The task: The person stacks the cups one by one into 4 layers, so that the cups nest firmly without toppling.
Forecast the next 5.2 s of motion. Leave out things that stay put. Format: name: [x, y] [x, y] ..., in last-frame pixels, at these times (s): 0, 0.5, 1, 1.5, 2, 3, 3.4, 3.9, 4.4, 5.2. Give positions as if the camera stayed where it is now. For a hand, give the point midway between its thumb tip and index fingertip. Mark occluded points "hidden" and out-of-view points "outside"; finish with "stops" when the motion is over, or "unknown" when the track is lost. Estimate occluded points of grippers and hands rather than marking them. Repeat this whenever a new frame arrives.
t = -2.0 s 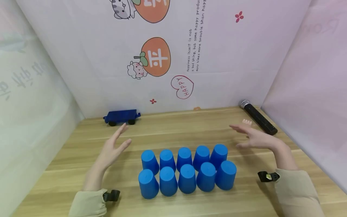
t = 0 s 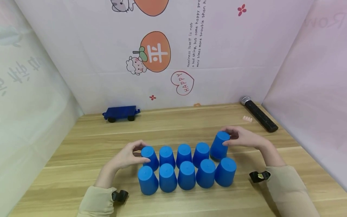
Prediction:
blue plastic cup: [220, 145] [220, 136] [208, 127] [194, 130] [190, 132] stops
blue plastic cup: [150, 157] [150, 157] [150, 157] [150, 157] [150, 157] [144, 152] [145, 142] [156, 134] [168, 134] [175, 134]
left hand: [153, 155] [153, 155] [153, 155] [153, 154] [153, 155] [147, 146] [148, 135] [159, 127] [172, 128] [180, 128]
right hand: [224, 139] [224, 128] [212, 120] [197, 124] [192, 126] [214, 126] [221, 136] [213, 146] [206, 149] [205, 150]

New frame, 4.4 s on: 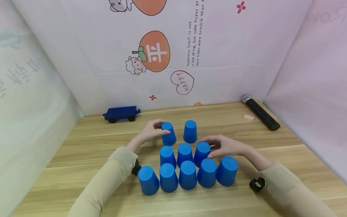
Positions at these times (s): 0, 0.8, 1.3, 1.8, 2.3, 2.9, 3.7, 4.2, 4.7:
blue plastic cup: [169, 134] [175, 133] stops
blue plastic cup: [202, 153] [202, 153] [202, 152] [208, 146] [215, 132] [208, 132] [204, 131] stops
left hand: [172, 127] [180, 127] [177, 127] [156, 121] [151, 130] [162, 146] [166, 150] [169, 152] [170, 153]
right hand: [207, 149] [206, 149] [206, 150] [212, 140] [220, 125] [211, 125] [207, 126] [208, 125] [215, 122]

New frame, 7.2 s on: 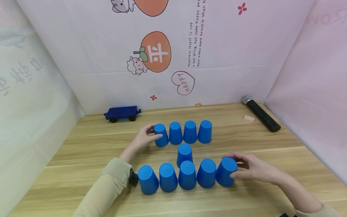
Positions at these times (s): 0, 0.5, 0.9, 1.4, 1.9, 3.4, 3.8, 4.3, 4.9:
blue plastic cup: [227, 172] [229, 169] [232, 147] [218, 120] [199, 115] stops
blue plastic cup: [148, 180] [148, 180] [148, 180] [148, 180] [148, 180] [146, 179] [142, 154] [156, 124] [165, 117]
left hand: [164, 130] [151, 129] [141, 145] [138, 157] [146, 164] [150, 170] [145, 147] [160, 117] [169, 109]
right hand: [231, 165] [234, 160] [238, 140] [222, 112] [202, 108] [210, 107] [218, 123] [212, 161] [208, 166]

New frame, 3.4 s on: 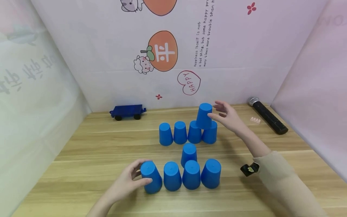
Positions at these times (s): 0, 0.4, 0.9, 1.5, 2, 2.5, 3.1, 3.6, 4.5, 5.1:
blue plastic cup: [151, 177] [148, 153] [162, 123] [170, 116] stops
blue plastic cup: [211, 174] [211, 174] [211, 174] [211, 173] [211, 173] [212, 173] [227, 160] [233, 107] [190, 97] [189, 111]
left hand: [155, 168] [151, 146] [166, 116] [175, 109] [176, 110] [176, 110] [163, 116] [160, 142] [175, 165] [178, 168]
right hand: [216, 107] [224, 124] [218, 161] [213, 167] [213, 166] [214, 166] [232, 152] [241, 100] [192, 89] [189, 103]

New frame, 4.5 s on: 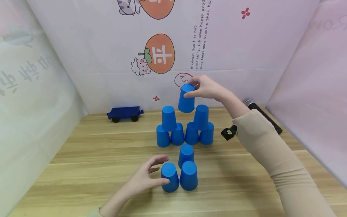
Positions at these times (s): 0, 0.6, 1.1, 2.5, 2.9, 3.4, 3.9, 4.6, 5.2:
blue plastic cup: [187, 98] [186, 112] [185, 117] stops
blue plastic cup: [170, 177] [170, 178] [170, 178] [163, 173] [152, 149] [156, 113] [171, 98] [177, 99] [176, 99]
left hand: [172, 166] [175, 169] [175, 169] [167, 162] [156, 140] [158, 104] [174, 89] [181, 89] [181, 89]
right hand: [189, 91] [186, 105] [186, 110] [193, 97] [208, 118] [204, 155] [197, 166] [192, 170] [191, 171]

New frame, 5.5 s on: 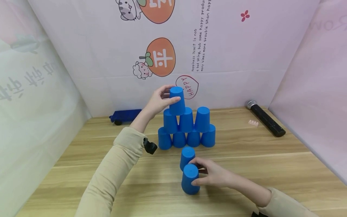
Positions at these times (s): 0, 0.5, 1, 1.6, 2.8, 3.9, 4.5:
blue plastic cup: [190, 179] [204, 171] [224, 137] [212, 101] [195, 99] stops
blue plastic cup: [188, 156] [188, 156] [188, 156] [188, 156] hidden [175, 144] [167, 98]
left hand: [180, 91] [163, 98] [178, 137] [190, 152] unknown
right hand: [192, 173] [208, 163] [229, 130] [217, 93] [198, 93] [218, 109] [217, 128]

